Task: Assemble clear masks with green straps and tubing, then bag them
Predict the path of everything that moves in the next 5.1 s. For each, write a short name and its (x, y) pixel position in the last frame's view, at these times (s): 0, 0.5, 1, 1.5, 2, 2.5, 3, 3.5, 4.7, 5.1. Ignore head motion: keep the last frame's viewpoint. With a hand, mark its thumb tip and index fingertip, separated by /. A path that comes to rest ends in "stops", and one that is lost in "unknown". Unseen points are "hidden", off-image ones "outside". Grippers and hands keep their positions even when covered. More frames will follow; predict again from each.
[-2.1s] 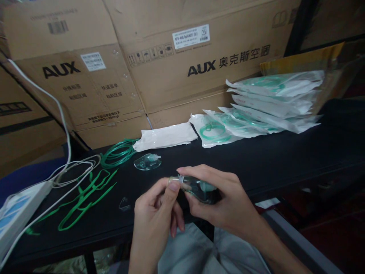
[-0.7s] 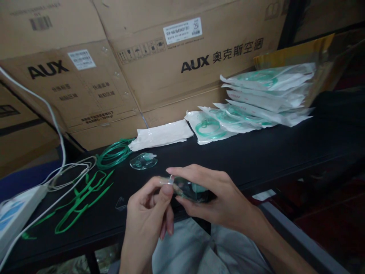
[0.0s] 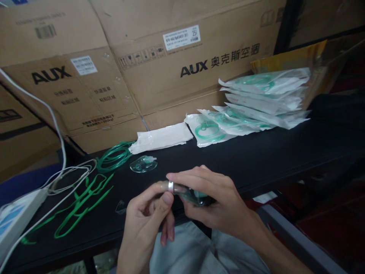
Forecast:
clear oxygen mask: (195, 196) (186, 190) (179, 184) (189, 190) (187, 191) (190, 193) (187, 189) (189, 190) (193, 193) (194, 191)
metal nose clip: (170, 186) (167, 181) (165, 187) (173, 189) (173, 189) (175, 189) (175, 186) (177, 187) (182, 190) (184, 191)
left hand: (173, 189)/(180, 192) (173, 182)/(177, 193) (170, 188)/(175, 193) (174, 192)/(179, 199) (175, 190)/(179, 197) (177, 190)/(181, 196) (176, 190)/(178, 192) (178, 189)/(181, 196) (185, 191)/(185, 205) (185, 194)/(190, 205)
right hand: (186, 196)/(166, 182) (179, 196)/(163, 174) (183, 185)/(180, 174) (184, 183)/(183, 187) (184, 187)/(184, 187) (186, 190)/(183, 189) (179, 198)/(184, 187) (184, 191)/(185, 187) (187, 196)/(189, 195) (190, 188)/(188, 188)

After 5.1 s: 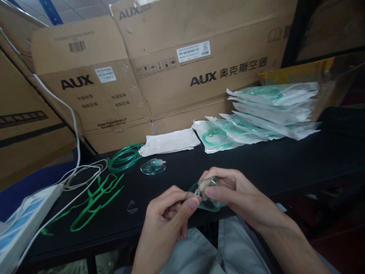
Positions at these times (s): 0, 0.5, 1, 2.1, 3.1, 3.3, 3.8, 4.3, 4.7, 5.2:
clear oxygen mask: (206, 194) (193, 185) (194, 186) (190, 201) (193, 188) (199, 179) (196, 176) (195, 179) (194, 183) (192, 187)
metal nose clip: (195, 194) (188, 186) (192, 192) (190, 193) (192, 175) (198, 164) (197, 166) (195, 169) hidden hidden
left hand: (197, 196)/(200, 208) (192, 192)/(190, 191) (193, 197)/(196, 201) (185, 193)/(187, 194) (191, 178)/(188, 184) (197, 166)/(193, 171) (192, 170)/(193, 168) (192, 174)/(196, 171) (193, 175)/(197, 171) (178, 178)/(176, 163)
right hand: (203, 190)/(200, 191) (189, 199)/(181, 177) (190, 203)/(183, 188) (191, 214)/(190, 194) (197, 197)/(187, 174) (205, 173)/(194, 162) (208, 173)/(198, 169) (204, 176)/(196, 171) (204, 177)/(195, 176) (201, 178)/(195, 175)

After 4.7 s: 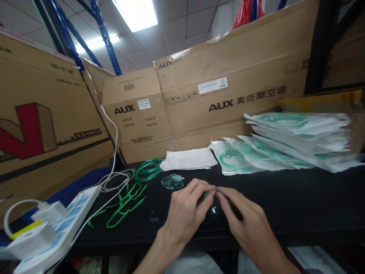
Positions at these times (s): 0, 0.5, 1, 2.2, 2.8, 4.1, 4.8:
clear oxygen mask: (212, 202) (209, 205) (207, 207) (208, 206) (237, 197) (238, 195) (234, 199)
green elastic strap: (125, 208) (125, 208) (129, 206) (139, 169) (202, 183) (183, 193) (182, 192)
left hand: (211, 193)/(215, 190) (197, 194)/(196, 180) (139, 187)/(137, 185) (137, 157)/(128, 151) (192, 182)/(183, 178) (214, 195)/(218, 196) (215, 198)/(220, 206)
right hand: (221, 197)/(212, 194) (218, 198)/(212, 195) (218, 198)/(211, 199) (216, 200)/(210, 199) (239, 185)/(242, 200) (234, 184)/(237, 181) (230, 187)/(228, 192)

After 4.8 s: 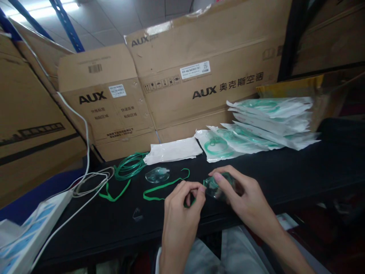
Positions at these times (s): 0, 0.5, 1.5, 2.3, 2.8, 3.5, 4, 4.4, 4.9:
clear oxygen mask: (218, 186) (218, 185) (215, 185) (212, 186) (211, 187) (210, 185) (209, 186) (209, 190) (208, 189)
left hand: (200, 188)/(205, 194) (200, 190)/(204, 198) (201, 188)/(206, 195) (194, 186)/(200, 187) (196, 187)/(199, 188) (214, 201)/(208, 188) (213, 198)/(208, 189) (204, 200)/(204, 194) (203, 200)/(203, 193)
right hand: (213, 175)/(213, 180) (213, 177)/(209, 179) (218, 182)/(208, 175) (211, 187)/(203, 177) (210, 192)/(202, 182) (211, 189)/(210, 192) (210, 189)/(210, 191) (211, 187)/(210, 191) (221, 173)/(221, 177)

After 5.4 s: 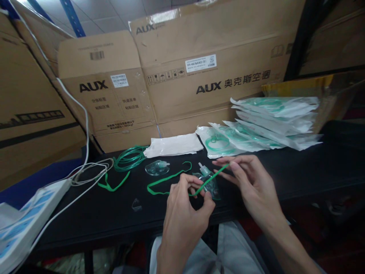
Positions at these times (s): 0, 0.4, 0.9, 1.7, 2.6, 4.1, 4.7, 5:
green elastic strap: (163, 183) (162, 185) (162, 187) (190, 195) (200, 198) (197, 206) (196, 212) (177, 175)
left hand: (202, 193)/(201, 187) (202, 193)/(201, 186) (207, 195)/(206, 191) (182, 173)/(190, 173) (191, 177)/(195, 170) (193, 180)/(198, 174) stops
right hand: (231, 161)/(232, 165) (224, 170)/(223, 174) (207, 182)/(202, 166) (208, 191)/(201, 176) (207, 185)/(205, 172) (209, 192)/(209, 176) (208, 200)/(205, 180) (215, 189)/(207, 193)

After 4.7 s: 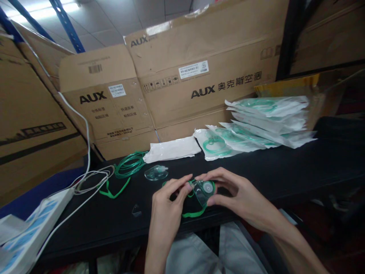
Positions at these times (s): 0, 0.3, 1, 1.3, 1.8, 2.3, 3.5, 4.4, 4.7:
clear oxygen mask: (204, 192) (200, 191) (206, 200) (206, 200) (205, 200) (200, 195) (197, 181) (199, 190) (200, 190)
green elastic strap: (193, 215) (174, 179) (171, 179) (171, 180) (183, 197) (184, 196) (186, 188) (193, 208) (194, 208)
left hand: (190, 184)/(194, 177) (192, 185)/(196, 176) (202, 192)/(206, 184) (200, 189)/(202, 181) (207, 197)/(202, 187) (200, 194)/(197, 187) (194, 190)/(190, 187) (187, 180)/(195, 181) (187, 178)/(196, 180)
right hand: (204, 202)/(200, 183) (210, 191)/(202, 195) (206, 187)/(203, 190) (206, 189)/(204, 192) (205, 190)/(206, 195) (210, 181)/(211, 187) (208, 178)/(202, 175) (203, 197)/(196, 179) (203, 197)/(198, 181)

